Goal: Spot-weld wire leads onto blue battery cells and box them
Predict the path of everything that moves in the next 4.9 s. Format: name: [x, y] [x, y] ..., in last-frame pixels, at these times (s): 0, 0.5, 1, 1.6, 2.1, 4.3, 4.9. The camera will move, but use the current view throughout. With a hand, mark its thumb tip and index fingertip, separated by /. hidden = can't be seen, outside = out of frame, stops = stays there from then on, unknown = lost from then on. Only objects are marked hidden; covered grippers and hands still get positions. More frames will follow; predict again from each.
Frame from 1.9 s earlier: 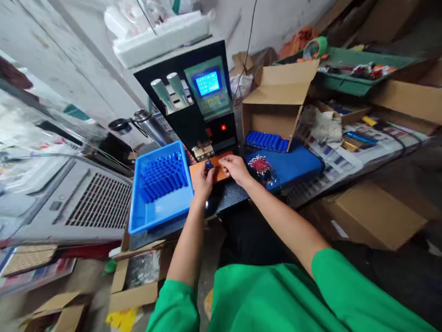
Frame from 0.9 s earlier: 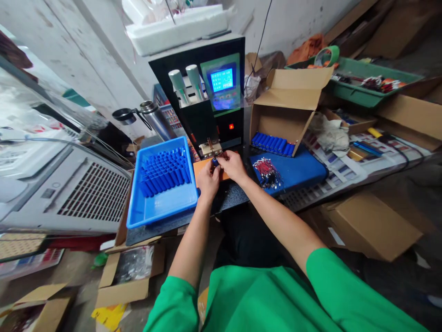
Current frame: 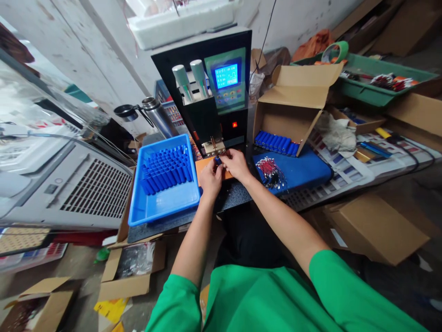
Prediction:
thin wire lead: [221, 157] [220, 157] [222, 158] [227, 164] [224, 164] [226, 178] [227, 176]
right hand: [219, 154]/[222, 159] [219, 155]/[222, 159] [220, 157]/[223, 161] [228, 165]/[226, 164] [222, 166]/[221, 162] [229, 183]/[223, 180] [231, 177]/[226, 173]

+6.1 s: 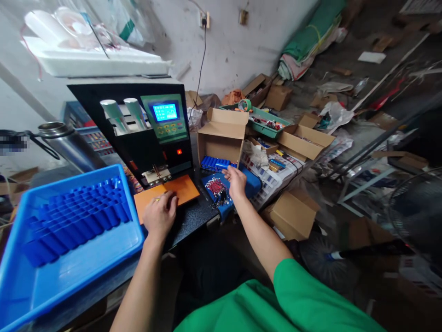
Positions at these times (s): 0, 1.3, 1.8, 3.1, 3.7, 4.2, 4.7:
blue battery cell: [225, 172] [233, 166] [233, 166] [242, 165] stops
left hand: [176, 197]/[174, 193] [174, 198]/[174, 196] [175, 198]/[175, 197] [293, 255]/[276, 228] [272, 260]/[273, 245] unknown
right hand: [228, 167]/[225, 168] [230, 166]/[226, 171] [229, 173]/[226, 165] [312, 225]/[288, 207] unknown

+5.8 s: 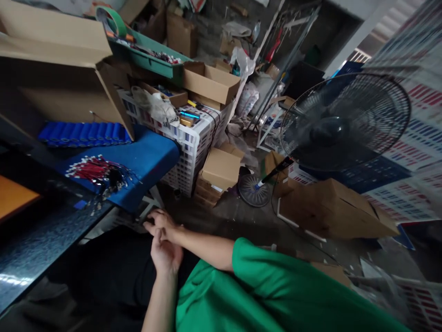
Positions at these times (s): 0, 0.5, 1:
left hand: [159, 226]/[161, 214] [162, 226]/[168, 213] [167, 225]/[171, 212]

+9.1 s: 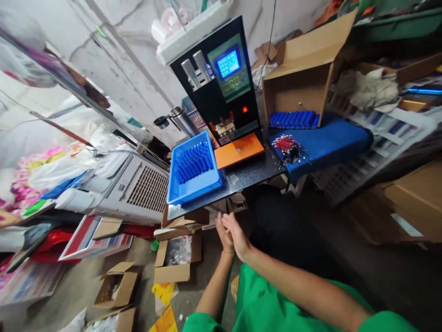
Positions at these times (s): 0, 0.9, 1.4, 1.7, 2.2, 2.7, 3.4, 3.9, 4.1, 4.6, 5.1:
thin wire lead: hidden hidden hidden hidden [275, 130] [286, 111] [285, 102] [241, 159] [232, 169] [235, 180] [251, 185]
right hand: [226, 216]/[216, 215] [241, 195]/[237, 201] [285, 129]/[282, 132] [274, 131]/[271, 131] [275, 127]/[274, 129] [281, 107]/[285, 109] [288, 91]/[290, 100] [244, 146]/[247, 151] [234, 161]/[236, 163] [234, 178]/[238, 180] [249, 183]/[253, 186]

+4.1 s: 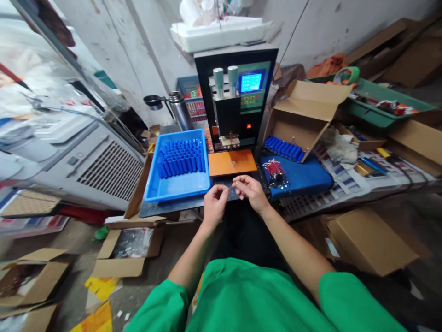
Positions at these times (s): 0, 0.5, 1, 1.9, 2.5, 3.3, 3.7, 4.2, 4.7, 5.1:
blue battery cell: hidden hidden hidden [160, 173] [229, 154] stops
thin wire lead: [231, 186] [230, 197] [242, 204] [247, 203] [255, 172] [233, 149] [232, 150] [233, 150] [233, 150] [235, 155]
left hand: [230, 188]/[228, 192] [229, 196]/[228, 201] [164, 179]/[159, 166] [173, 173]/[167, 171] [235, 157]/[231, 159] [234, 157]/[233, 154] stops
right hand: [236, 181]/[235, 181] [231, 195]/[233, 197] [241, 201]/[243, 204] [247, 199]/[248, 203] [256, 168]/[256, 171] [234, 147]/[233, 152] [233, 147]/[232, 151] [232, 147]/[232, 151] [234, 147]/[233, 151] [234, 154]/[238, 160]

